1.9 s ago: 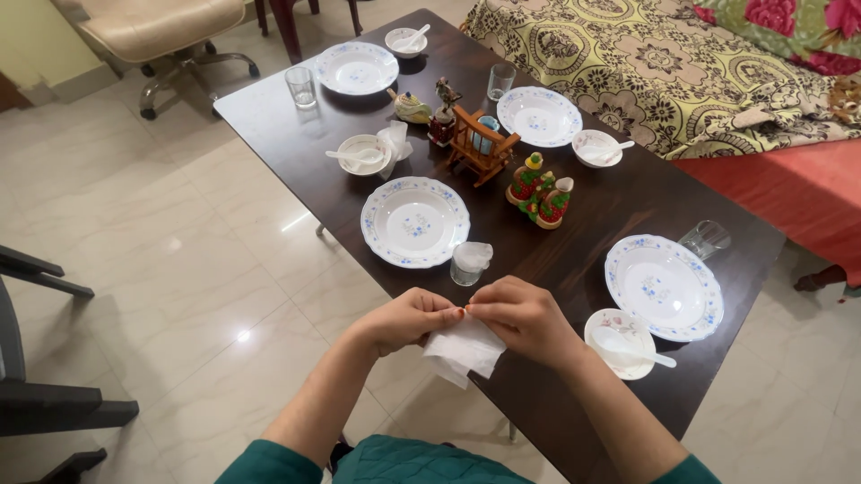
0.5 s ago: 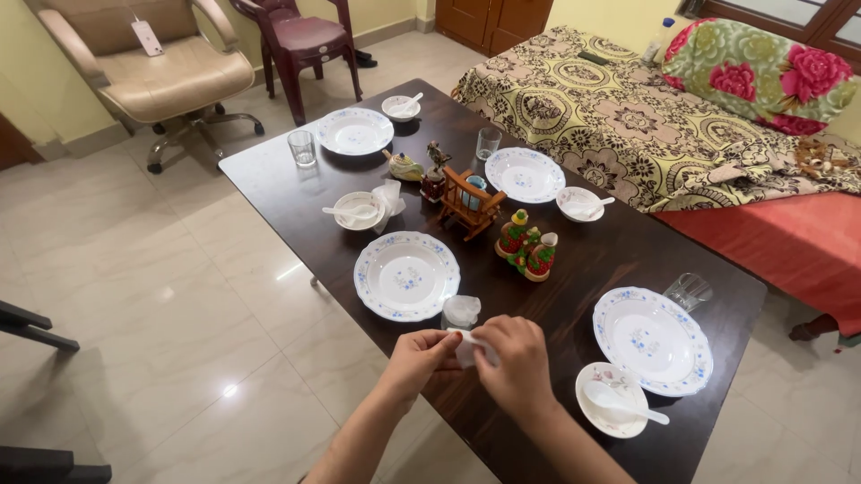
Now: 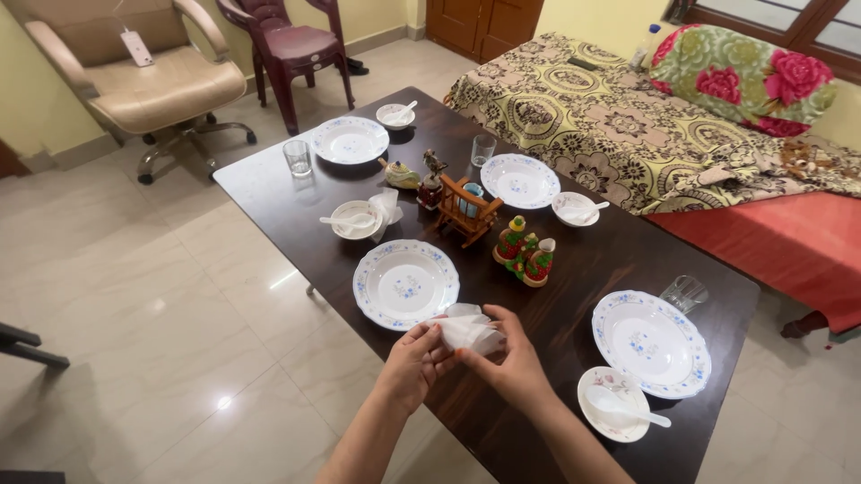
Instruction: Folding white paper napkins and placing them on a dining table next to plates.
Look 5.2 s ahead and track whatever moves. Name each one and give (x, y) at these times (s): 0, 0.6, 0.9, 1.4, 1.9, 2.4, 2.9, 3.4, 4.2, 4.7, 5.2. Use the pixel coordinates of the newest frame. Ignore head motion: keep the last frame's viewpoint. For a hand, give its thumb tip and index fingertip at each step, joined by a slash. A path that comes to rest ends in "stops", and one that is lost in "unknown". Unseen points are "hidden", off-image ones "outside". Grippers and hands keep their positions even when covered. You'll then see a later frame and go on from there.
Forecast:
white paper napkin: (467, 332) (375, 333) (315, 296) (256, 257) (283, 205) (308, 167) (313, 178) (307, 163) (299, 159) stops
left hand: (434, 326)/(445, 320) (388, 364)/(400, 340) (334, 319)/(334, 311) (286, 278)/(285, 267) (299, 226)/(289, 182) (304, 204)/(293, 166) (304, 206)/(304, 192) (304, 201)/(304, 190) (328, 198)/(353, 211) (345, 189)/(358, 170) (309, 210)/(326, 197)
right hand: (464, 353)/(483, 307) (381, 343)/(358, 325) (306, 296)/(298, 259) (237, 270)/(243, 264) (274, 215)/(278, 213) (313, 172)/(316, 173) (316, 189)/(318, 188) (316, 176)/(312, 171) (299, 185)/(314, 174) (355, 191)/(358, 185) (335, 204)/(311, 200)

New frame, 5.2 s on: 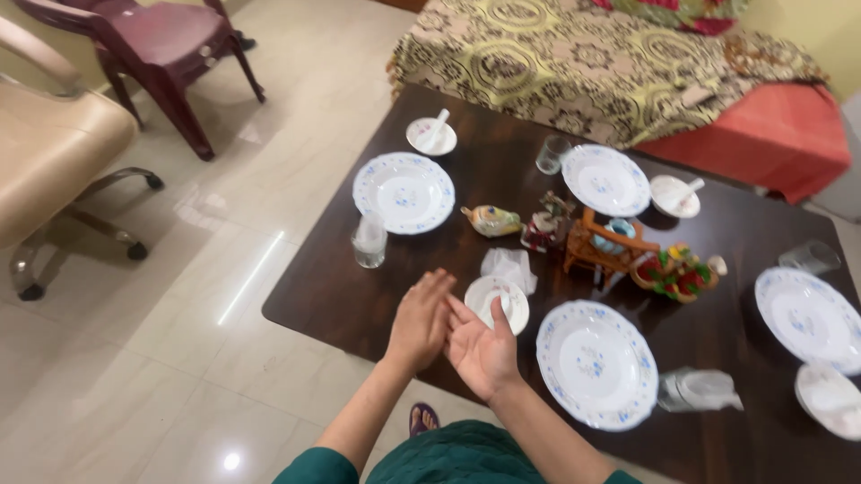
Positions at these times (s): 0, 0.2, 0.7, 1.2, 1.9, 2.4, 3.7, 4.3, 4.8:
white paper napkin: (509, 269) (509, 269) (509, 269) (498, 260) (523, 256) (556, 256) (572, 435) outside outside
small white floral bowl with spoon: (496, 304) (496, 304) (496, 304) (487, 297) (483, 298) (477, 292) stops
left hand: (442, 306)/(448, 279) (428, 281)/(437, 272) (475, 292)/(477, 283) (483, 299)/(476, 314) (476, 308)/(475, 315) (517, 269)/(520, 262) (517, 428)/(525, 410) outside (614, 472)/(628, 453)
right hand: (500, 296)/(438, 293) (483, 309)/(461, 276) (507, 294)/(528, 263) (508, 279)/(509, 271) (535, 262)/(538, 258) (576, 254)/(565, 253) (584, 395)/(569, 393) (652, 466)/(638, 468) (712, 439)/(699, 446)

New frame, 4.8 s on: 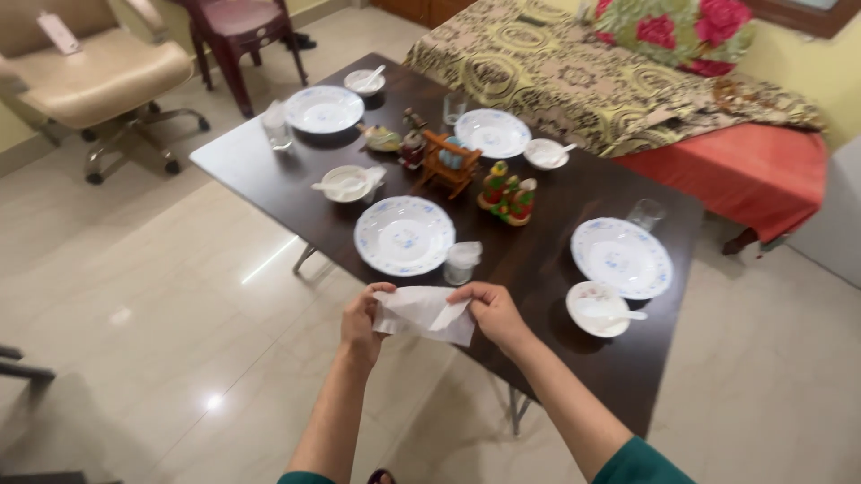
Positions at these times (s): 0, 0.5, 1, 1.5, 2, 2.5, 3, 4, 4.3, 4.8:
white paper napkin: (424, 313) (526, 311) (586, 304) (603, 273) (594, 264) (630, 257) (655, 236) (680, 237) (671, 229) (657, 222)
left hand: (372, 294)/(391, 286) (489, 300)/(495, 294) (563, 283)/(562, 289) (576, 244)/(575, 261) (571, 247)/(571, 254) (594, 223)/(590, 231) (619, 224)/(607, 229) (649, 223)/(650, 236) (640, 216)/(645, 225) (636, 209)/(635, 222)
right hand: (470, 305)/(451, 301) (576, 309)/(555, 304) (639, 312)/(616, 310) (649, 275)/(645, 280) (646, 268)/(639, 271) (623, 244)/(620, 255) (660, 227)/(654, 232) (696, 207)/(693, 205) (698, 219)/(690, 205) (658, 206)/(652, 200)

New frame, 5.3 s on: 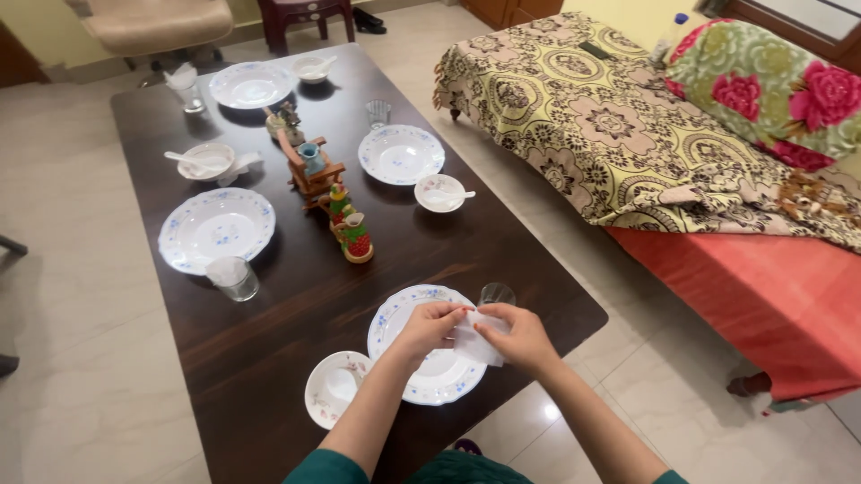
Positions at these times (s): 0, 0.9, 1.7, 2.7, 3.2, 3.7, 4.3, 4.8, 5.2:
white paper napkin: (479, 337) (483, 315) stops
left hand: (462, 310)/(471, 313) (457, 302)/(463, 303) (434, 327)/(443, 325) (447, 319)/(454, 319) (395, 326)/(430, 312) (443, 345)/(445, 314) (278, 382)/(314, 352) outside outside
right hand: (477, 327)/(480, 313) (496, 329)/(516, 303) (491, 321)/(482, 303) (486, 288)/(509, 257) (430, 370)/(408, 339) (439, 320)/(369, 345) outside/(249, 391) (205, 473)/(188, 449) outside

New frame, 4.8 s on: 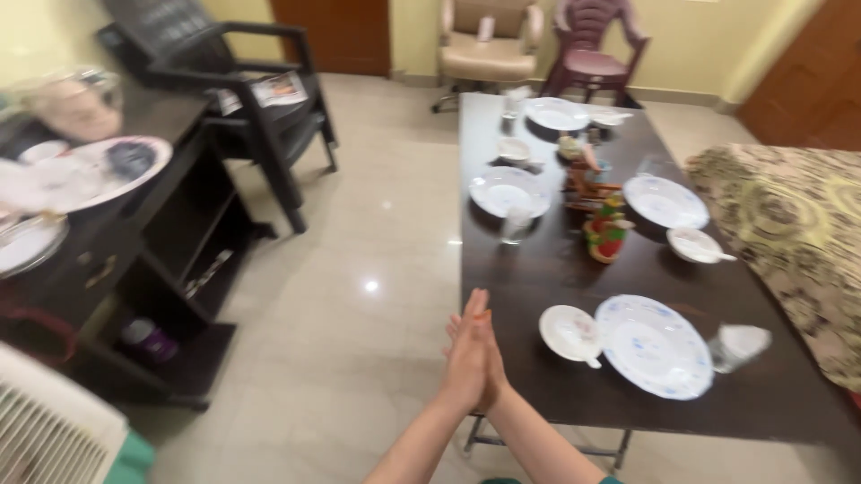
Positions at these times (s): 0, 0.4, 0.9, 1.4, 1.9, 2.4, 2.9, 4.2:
left hand: (478, 320)/(480, 295) (384, 311)/(389, 279) (282, 225)/(281, 216) (252, 206)/(264, 189) (117, 209)/(115, 199) (142, 179)/(150, 177) (286, 166)/(314, 180) (478, 191)/(472, 193)
right hand: (487, 320)/(463, 308) (403, 283)/(358, 289) (290, 221)/(284, 219) (275, 191)/(241, 203) (216, 174)/(198, 180) (217, 174)/(204, 176) (259, 175)/(272, 160) (497, 190)/(491, 187)

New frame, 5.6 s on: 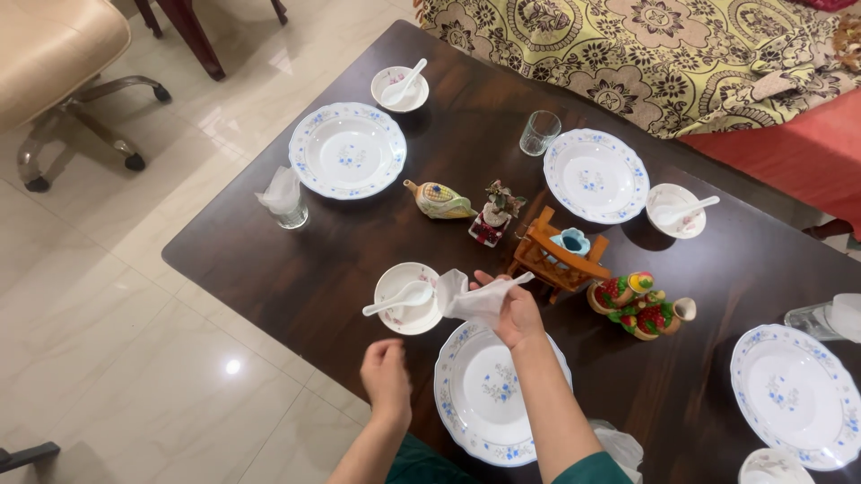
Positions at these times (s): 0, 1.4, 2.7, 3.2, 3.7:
white paper napkin: (474, 297) (527, 437) outside outside outside
left hand: (392, 345)/(393, 343) (481, 404)/(498, 394) outside outside outside
right hand: (501, 281)/(498, 279) (554, 412)/(540, 394) outside outside outside

